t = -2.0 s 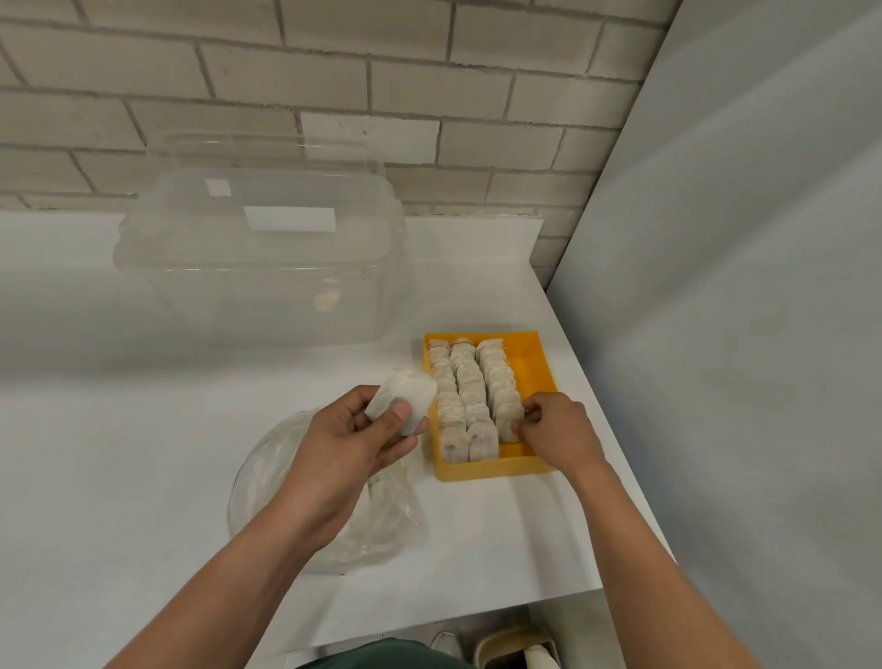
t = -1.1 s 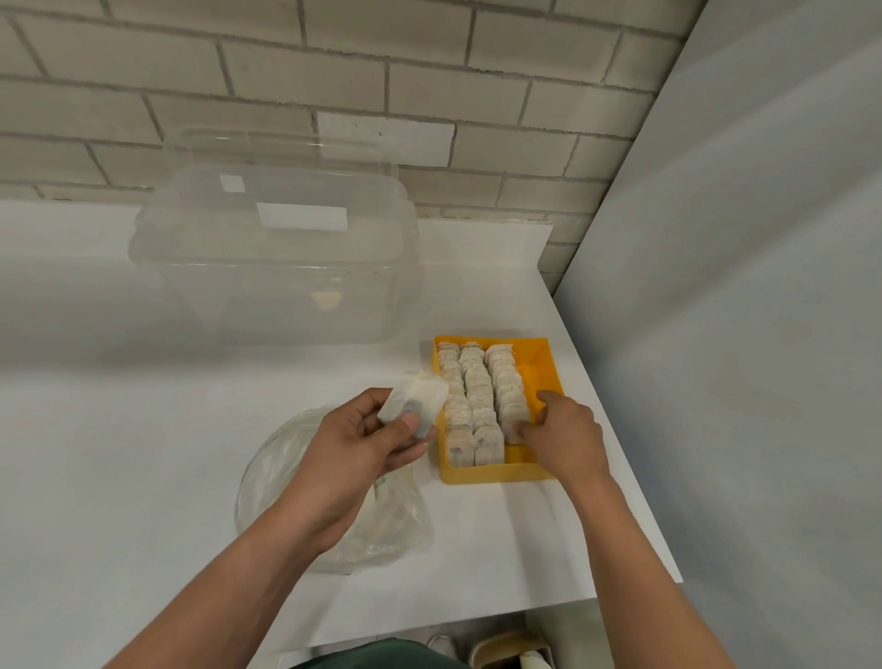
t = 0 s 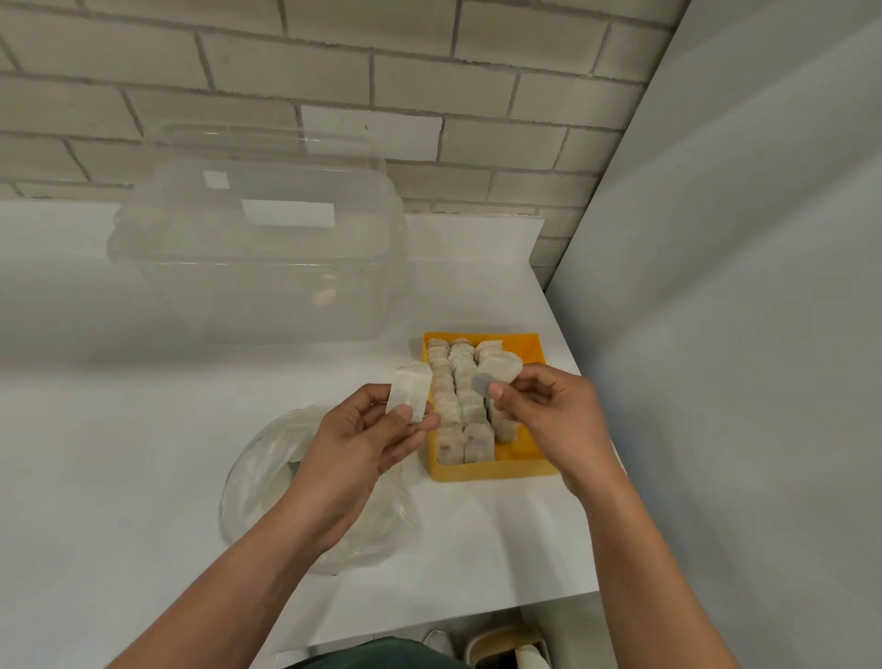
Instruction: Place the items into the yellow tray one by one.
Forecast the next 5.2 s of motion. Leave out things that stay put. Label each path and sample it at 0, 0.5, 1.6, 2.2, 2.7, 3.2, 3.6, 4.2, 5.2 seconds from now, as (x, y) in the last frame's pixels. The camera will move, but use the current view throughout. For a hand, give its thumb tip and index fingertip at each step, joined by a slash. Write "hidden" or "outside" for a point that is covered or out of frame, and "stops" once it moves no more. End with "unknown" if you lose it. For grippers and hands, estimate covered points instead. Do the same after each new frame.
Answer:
clear plastic bag of tea bags: (317, 491) (317, 491) (317, 491) (317, 491) (317, 491) (317, 491) (317, 491) (317, 491) (295, 468)
white tea bag: (496, 372) (507, 414) (505, 428) (506, 433) (507, 438) hidden hidden hidden hidden
white tea bag: (409, 392) (428, 393) (433, 405) (470, 417) (517, 413) (506, 441) stops
left hand: (404, 409)/(418, 401) (424, 408)/(433, 399) (432, 424)/(437, 415) (464, 429)/(462, 417) (447, 483)/(450, 463) (434, 471)/(436, 475) (428, 476)/(433, 479) (443, 457)/(442, 445) (251, 446)/(266, 398)
right hand: (492, 387)/(501, 395) (513, 419)/(522, 423) (505, 442)/(522, 432) (478, 428)/(475, 404) (531, 414)/(529, 414) (521, 437)/(517, 436) (494, 447)/(518, 432) (516, 436)/(535, 409) (359, 466)/(369, 407)

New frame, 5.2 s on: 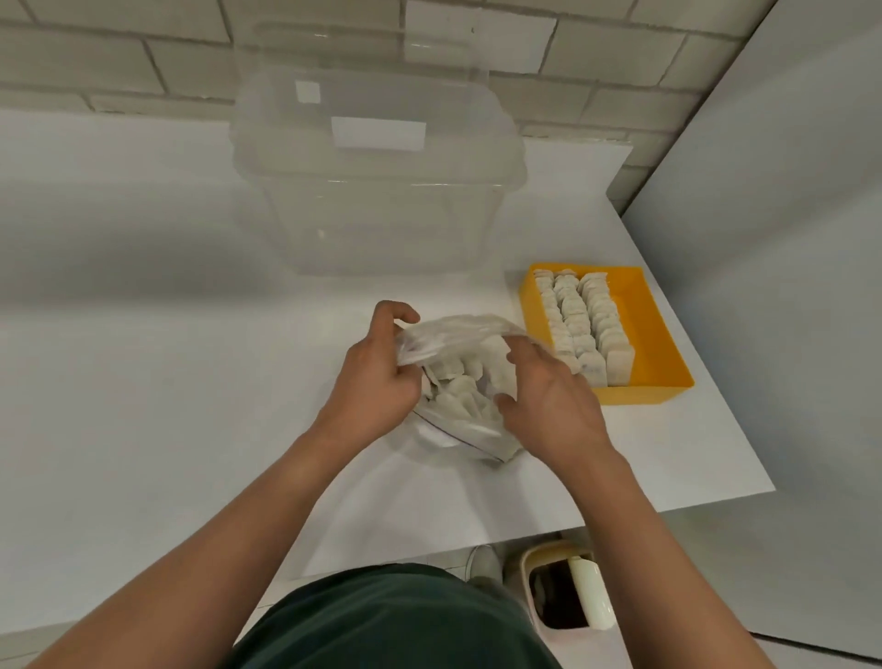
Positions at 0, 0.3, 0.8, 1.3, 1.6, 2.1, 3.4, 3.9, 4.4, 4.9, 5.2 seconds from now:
bunch of white tea bags: hidden hidden hidden (454, 392) (460, 395) (474, 368) (428, 359) (440, 355) (501, 355) (538, 343) (554, 347)
white tea bag: hidden hidden hidden hidden hidden hidden hidden hidden (506, 316) (630, 288) (637, 361)
left hand: (403, 370)/(415, 323) (395, 386)/(416, 341) (404, 392)/(439, 325) (412, 395)/(435, 326) (426, 395)/(435, 331) (453, 382)/(428, 322) (414, 333)/(459, 343) (425, 324)/(475, 341) (479, 317)/(519, 320) (543, 343)/(547, 322) (564, 348)/(563, 323)
right hand: (501, 390)/(504, 334) (473, 394)/(464, 365) (473, 375)/(471, 385) (475, 392)/(459, 387) (479, 377)/(468, 361) (490, 358)/(488, 337) (430, 400)/(423, 367) (460, 387)/(448, 376) (554, 309)/(546, 304) (684, 268)/(675, 272) (670, 335)/(661, 342)

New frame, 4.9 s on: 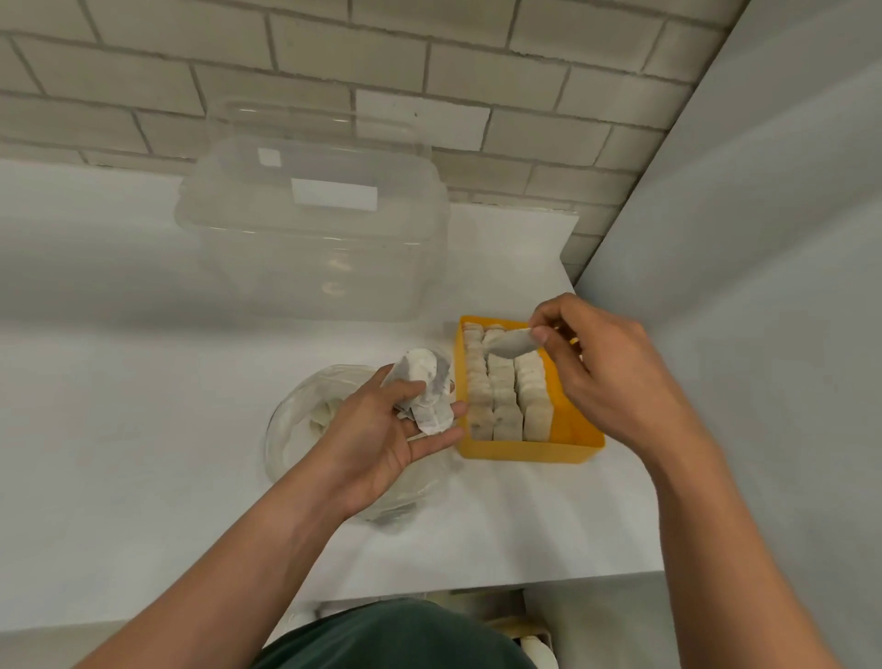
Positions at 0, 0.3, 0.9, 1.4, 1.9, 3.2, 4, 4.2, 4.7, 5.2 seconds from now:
bunch of white tea bags: (422, 389) (437, 394) (454, 408) (476, 401) (466, 396) (433, 392) (443, 386) (450, 386) (463, 403) (464, 402)
white tea bag: (511, 342) (550, 417) (540, 421) hidden hidden (539, 422) stops
white tea bag: hidden hidden hidden hidden (477, 372) (555, 351) (550, 350) (551, 341) stops
left hand: (423, 389)/(436, 369) (443, 395)/(451, 371) (461, 404)/(468, 386) (491, 396)/(491, 381) (488, 394)/(486, 376) (447, 396)/(449, 378) (456, 391)/(457, 376) (467, 391)/(465, 377) (475, 400)/(490, 383) (456, 392)/(485, 381)
right hand: (544, 326)/(536, 329) (568, 392)/(559, 397) (544, 408)/(537, 411) (513, 373)/(506, 356) (501, 363)/(500, 350) (566, 333)/(557, 337) (562, 332)/(564, 320) (556, 324)/(555, 318) (485, 403)/(479, 386) (497, 379)/(490, 376)

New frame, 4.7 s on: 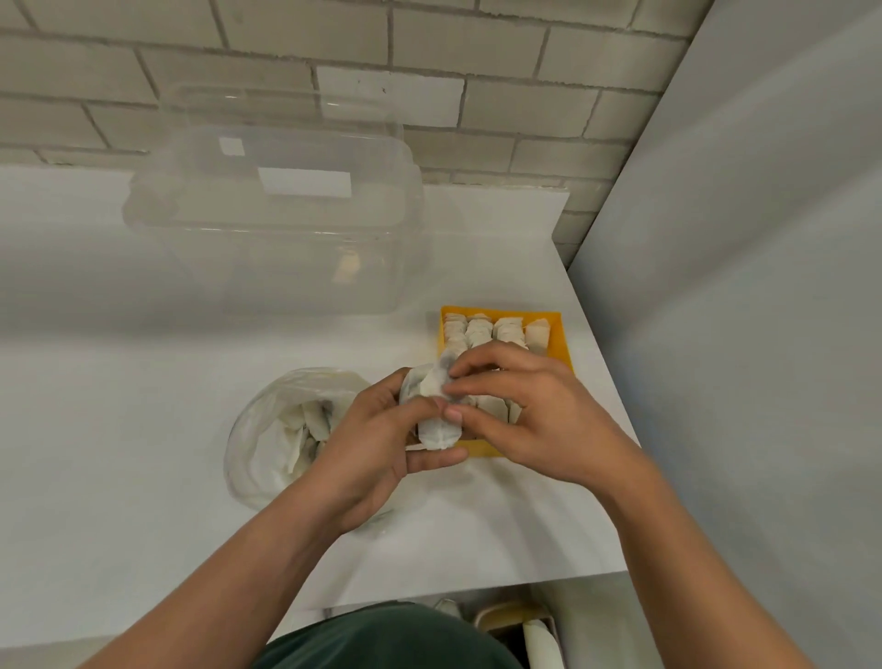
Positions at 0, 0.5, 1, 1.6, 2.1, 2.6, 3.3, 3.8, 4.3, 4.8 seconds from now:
bunch of white tea bags: (431, 406) (433, 405) (433, 400) (419, 394) (413, 388) (414, 394) (412, 394) (423, 393) (433, 399) (426, 392)
white tea bag: hidden (446, 378) (503, 345) (547, 354) (541, 347) (543, 341) stops
white tea bag: hidden hidden hidden hidden hidden hidden hidden (433, 400) (456, 352) (533, 327)
left hand: (444, 403)/(460, 384) (424, 395)/(456, 381) (430, 397)/(452, 386) (419, 391)/(439, 379) (412, 387)/(432, 373) (413, 392)/(433, 379) (417, 387)/(430, 377) (425, 377)/(445, 375) (424, 384)/(447, 383) (419, 380)/(438, 379)
right hand: (452, 407)/(447, 387) (465, 380)/(459, 376) (526, 325)/(516, 324) (557, 336)/(551, 341) (550, 328)/(547, 331) (544, 350)/(551, 358) (547, 351)/(537, 341) (448, 428)/(439, 405) (491, 358)/(483, 347) (559, 319)/(551, 314)

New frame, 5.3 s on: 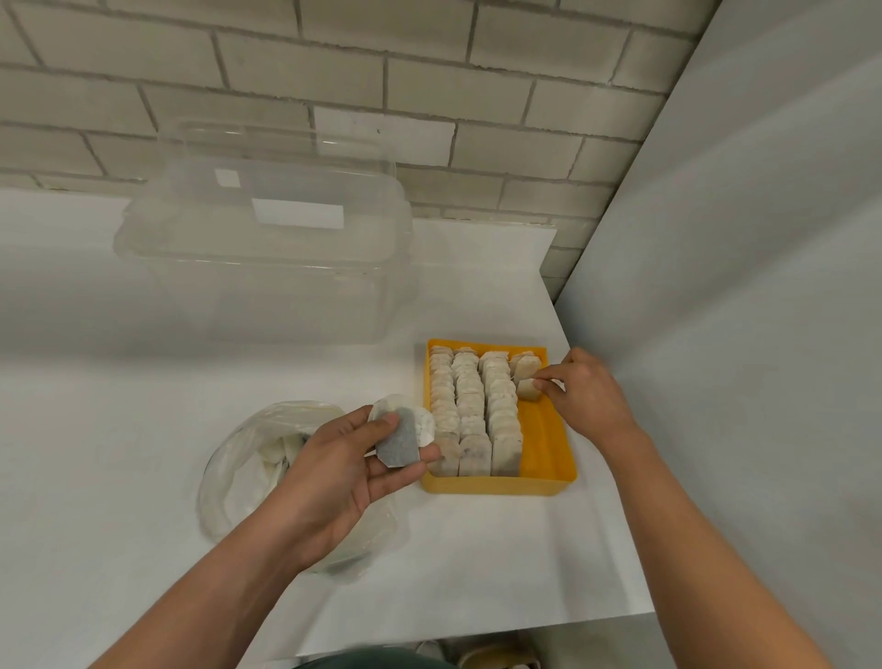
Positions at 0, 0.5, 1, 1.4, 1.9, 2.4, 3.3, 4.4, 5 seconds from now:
left hand: (397, 420)/(416, 419) (394, 424)/(411, 421) (401, 433)/(419, 422) (408, 427)/(430, 420) (395, 411)/(430, 420) (413, 435)/(437, 422) (421, 436)/(437, 421) (432, 434)/(442, 416) (423, 421)/(436, 413)
right hand: (538, 380)/(536, 374) (537, 368)/(540, 355) (529, 378)/(532, 371) (425, 472)/(420, 439) (451, 423)/(441, 417) (434, 439)/(425, 426) (447, 417)/(442, 398) (454, 400)/(446, 391) (443, 456)/(439, 437)

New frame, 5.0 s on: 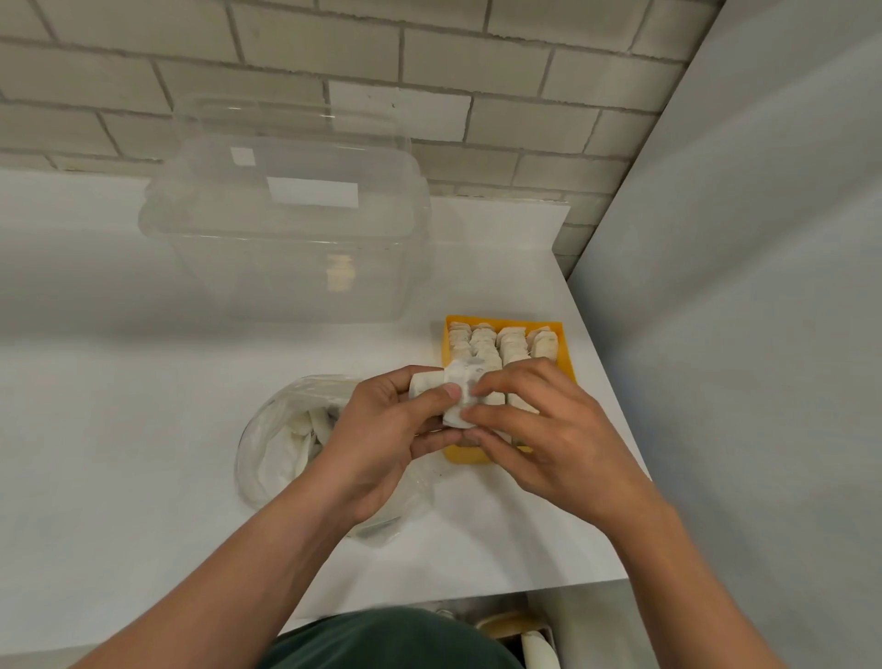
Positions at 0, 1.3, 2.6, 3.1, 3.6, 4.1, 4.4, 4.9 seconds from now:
white tea bag: (466, 393) (546, 366) hidden (548, 350) hidden hidden hidden hidden
white tea bag: hidden hidden (494, 368) (555, 382) (549, 373) stops
left hand: (454, 390)/(465, 382) (425, 396)/(429, 377) (475, 399)/(471, 369) (469, 476)/(472, 464) (441, 479)/(460, 476) (486, 439)/(489, 430) (336, 421)/(329, 404) (261, 463)/(304, 406)
right hand: (475, 422)/(470, 404) (553, 350)/(552, 345) (520, 352)/(512, 346) (562, 365)/(556, 363) (545, 383)/(549, 385) (552, 379)/(552, 373) (465, 403)/(460, 394) (372, 454)/(379, 463)

